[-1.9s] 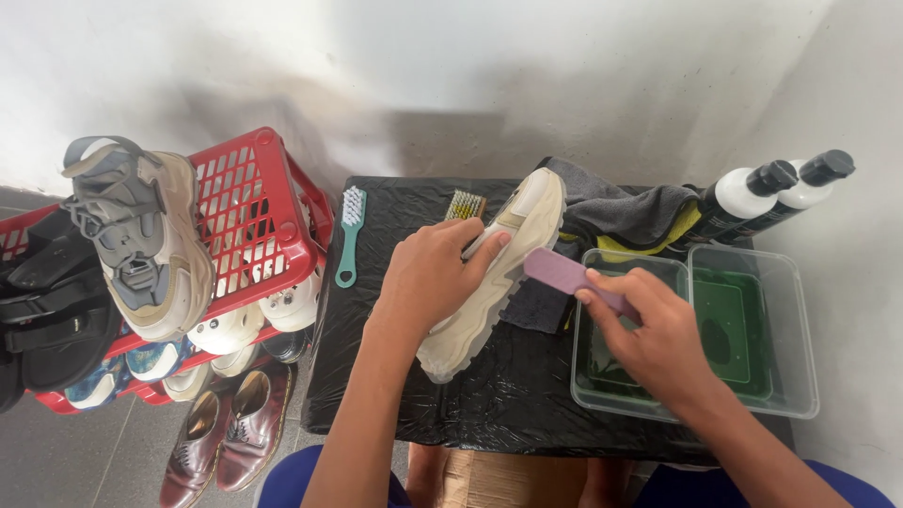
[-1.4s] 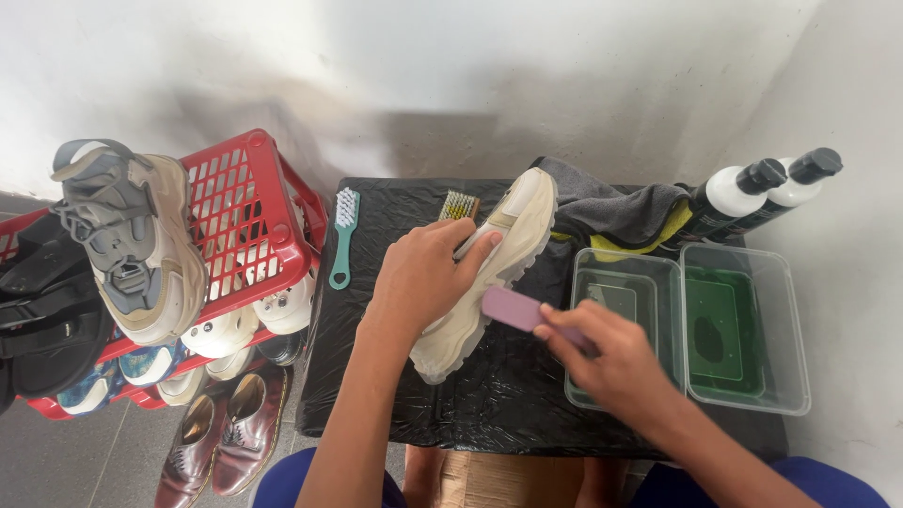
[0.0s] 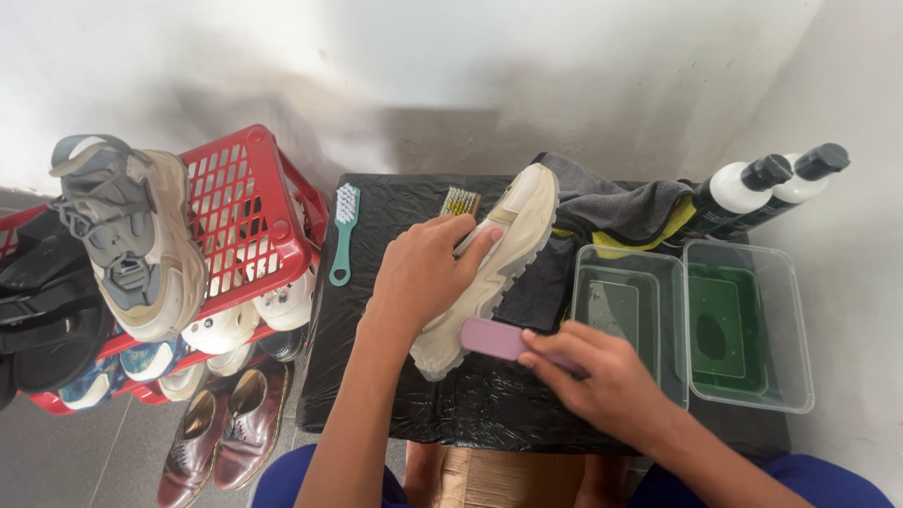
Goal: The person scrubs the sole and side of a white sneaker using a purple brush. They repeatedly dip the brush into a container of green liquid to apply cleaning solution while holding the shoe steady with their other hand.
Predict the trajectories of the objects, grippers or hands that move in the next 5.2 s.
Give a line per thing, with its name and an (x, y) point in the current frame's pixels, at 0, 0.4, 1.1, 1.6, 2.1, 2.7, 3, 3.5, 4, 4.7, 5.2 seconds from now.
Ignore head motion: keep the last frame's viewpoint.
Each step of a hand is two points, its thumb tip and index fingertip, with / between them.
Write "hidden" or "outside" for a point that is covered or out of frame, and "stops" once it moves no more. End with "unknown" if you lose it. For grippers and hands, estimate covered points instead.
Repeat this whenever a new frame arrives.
purple scrub brush: (515, 344) (519, 337) (507, 353) (522, 332) (499, 369) (537, 324) (543, 317) (529, 340) (515, 361) (510, 364) (529, 326)
left hand: (496, 234)/(452, 260) (494, 234)/(454, 260) (500, 234)/(462, 260) (500, 234)/(459, 261) (500, 236)/(459, 260) (501, 234)/(458, 263) (502, 234)/(476, 258) (501, 233)/(455, 265) (503, 233)/(459, 264) (502, 235)/(469, 264) (505, 234)/(469, 266)
right hand: (527, 364)/(524, 340) (530, 358)/(528, 334) (521, 372)/(516, 347) (533, 354)/(531, 327) (513, 386)/(508, 363) (548, 348)/(545, 324) (552, 331)/(555, 324) (539, 362)/(536, 337) (525, 377)/(523, 351) (521, 379)/(520, 356) (539, 351)/(542, 327)

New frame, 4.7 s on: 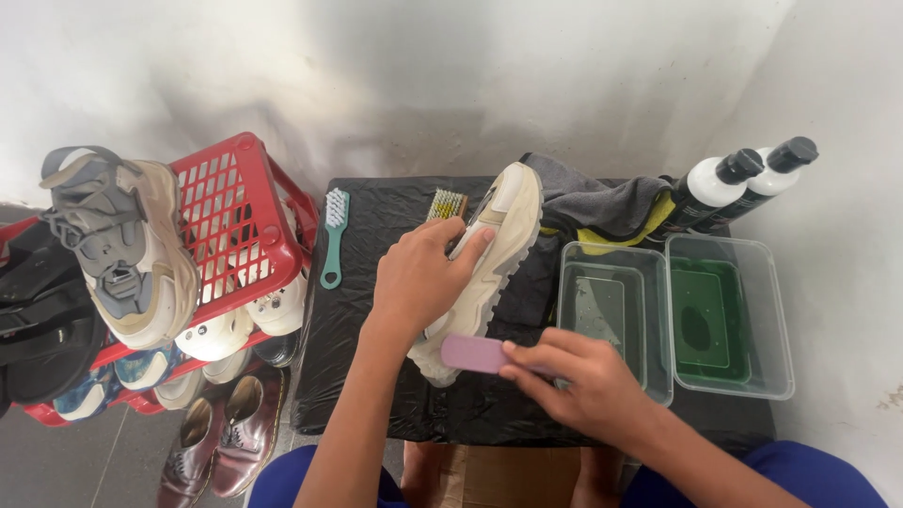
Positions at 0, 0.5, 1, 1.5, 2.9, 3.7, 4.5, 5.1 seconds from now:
white and beige chunky sneaker: (477, 272) (479, 273) (482, 274) (483, 273) (480, 272) (489, 271) (499, 243) (501, 245)
purple scrub brush: (497, 358) (515, 321) (498, 351) (496, 353) (522, 327) (542, 308) (534, 330) (517, 344)
left hand: (486, 233)/(455, 263) (489, 232)/(456, 264) (497, 234)/(476, 238) (499, 233)/(476, 255) (497, 242)/(471, 257) (495, 275)/(469, 252) (502, 245)/(474, 226) (499, 246)/(480, 226)
right hand: (508, 373)/(505, 350) (525, 345)/(528, 322) (510, 368)/(511, 345) (509, 368)/(507, 342) (527, 341)/(533, 331) (546, 316)/(551, 309) (537, 344)/(543, 334) (525, 362)/(529, 343)

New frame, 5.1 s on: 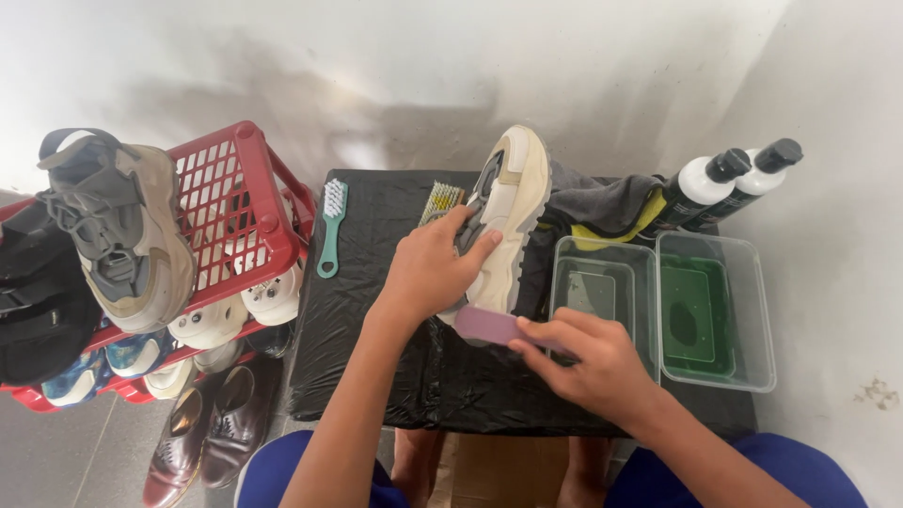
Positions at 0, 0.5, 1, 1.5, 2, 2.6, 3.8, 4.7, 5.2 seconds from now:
purple scrub brush: (511, 330) (536, 296) (514, 330) (528, 314) (508, 347) (535, 318) (625, 237) (646, 219) (654, 221)
left hand: (495, 234)/(476, 216) (500, 231)/(474, 213) (500, 231)/(474, 216) (497, 232)/(474, 216) (498, 233)/(474, 215) (499, 231)/(473, 214) (506, 229)/(463, 222) (495, 225)/(478, 221) (475, 217)/(480, 210)
right hand: (518, 347)/(523, 328) (540, 306)/(545, 299) (518, 337)/(524, 330) (534, 323)/(540, 316) (514, 349)/(518, 346) (539, 330)/(545, 321) (628, 250)/(635, 232) (642, 237)/(632, 230) (639, 239)/(638, 261)

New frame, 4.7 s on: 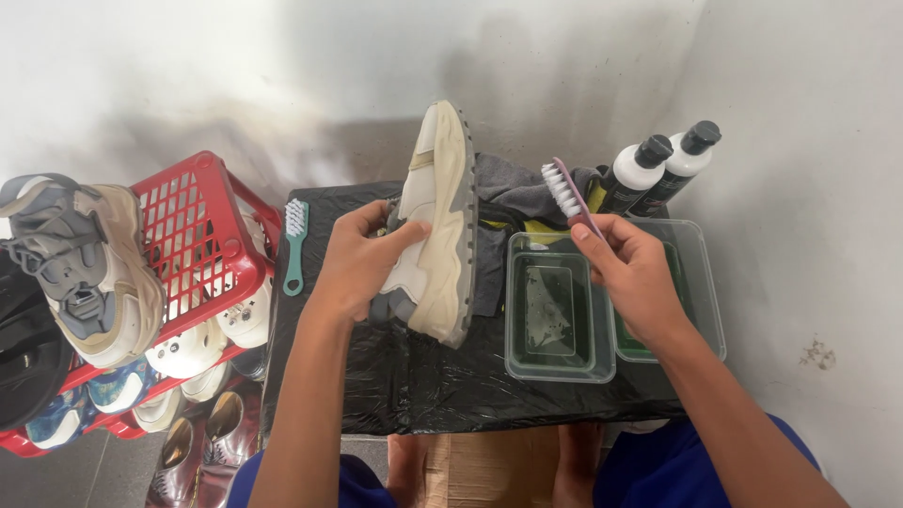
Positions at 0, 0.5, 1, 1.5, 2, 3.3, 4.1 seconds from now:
white and beige chunky sneaker: (435, 226) (433, 230) (393, 167) (477, 233) (471, 265) (445, 286) (435, 306)
purple scrub brush: (578, 212) (583, 213) (606, 207) (584, 217) (551, 240) (557, 284) (574, 262)
left hand: (431, 232)/(419, 229) (408, 226)/(419, 218) (409, 220)/(417, 216) (446, 259)/(441, 265) (446, 261)/(436, 279) (443, 211)/(425, 234) (449, 238)/(426, 260)
right hand: (575, 229)/(568, 224) (571, 231)/(573, 253) (573, 231)/(577, 264) (568, 237)/(529, 248) (526, 269)/(531, 295) (564, 286)/(582, 301) (585, 261)/(589, 267)

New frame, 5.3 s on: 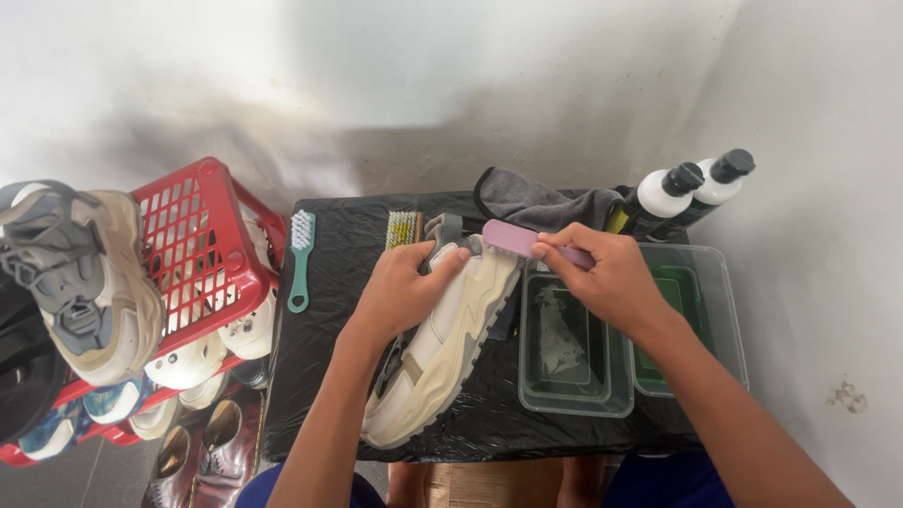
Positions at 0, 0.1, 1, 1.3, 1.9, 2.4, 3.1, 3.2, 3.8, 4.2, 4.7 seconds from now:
purple scrub brush: (535, 244) (528, 263) (534, 255) (530, 265) (539, 258) (517, 298) (510, 320) (519, 290) (519, 314) (531, 290) (515, 321)
left hand: (465, 255)/(442, 286) (463, 252)/(440, 287) (462, 254)/(447, 263) (463, 256)/(446, 258) (463, 256)/(444, 250) (462, 256)/(444, 264) (462, 254)/(444, 262) (460, 255)/(443, 264) (462, 254)/(444, 264) (461, 252)/(441, 276) (460, 252)/(436, 279)
right hand: (537, 247)/(541, 246) (532, 267)/(538, 264) (531, 263)/(538, 264) (530, 271)/(538, 274) (541, 263)/(547, 260) (515, 307)/(527, 301) (505, 322)/(521, 317) (522, 293)/(529, 293) (519, 312)/(531, 315) (533, 295)/(543, 292) (514, 324)/(529, 317)

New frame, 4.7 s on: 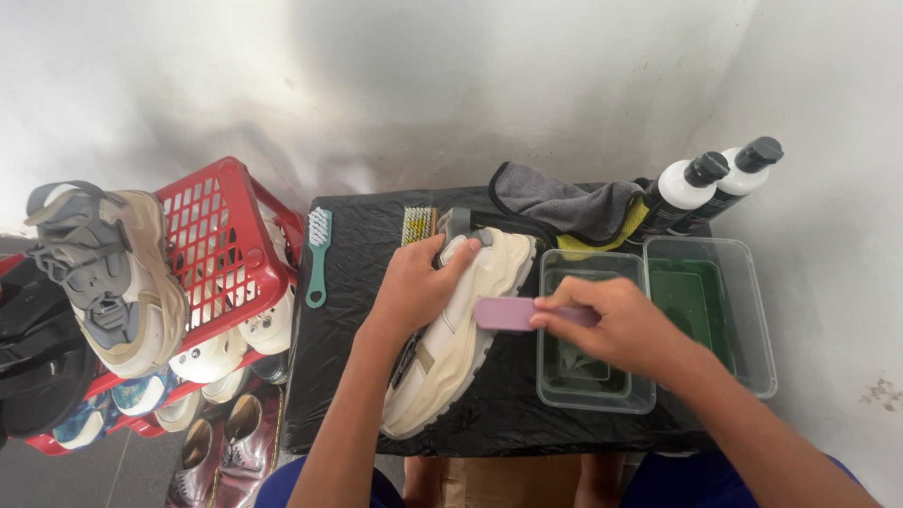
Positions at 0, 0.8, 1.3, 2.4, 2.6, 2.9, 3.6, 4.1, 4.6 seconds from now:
purple scrub brush: (532, 315) (567, 266) (548, 301) (559, 240) (563, 240) (557, 237) (543, 245) (539, 254) (542, 246)
right hand: (531, 318)/(546, 311) (572, 273)/(581, 268) (548, 306)/(557, 300) (564, 243)/(568, 251) (571, 242)/(574, 247) (562, 243)/(566, 248) (544, 255)/(554, 262) (542, 259)/(552, 263) (544, 251)/(551, 258)

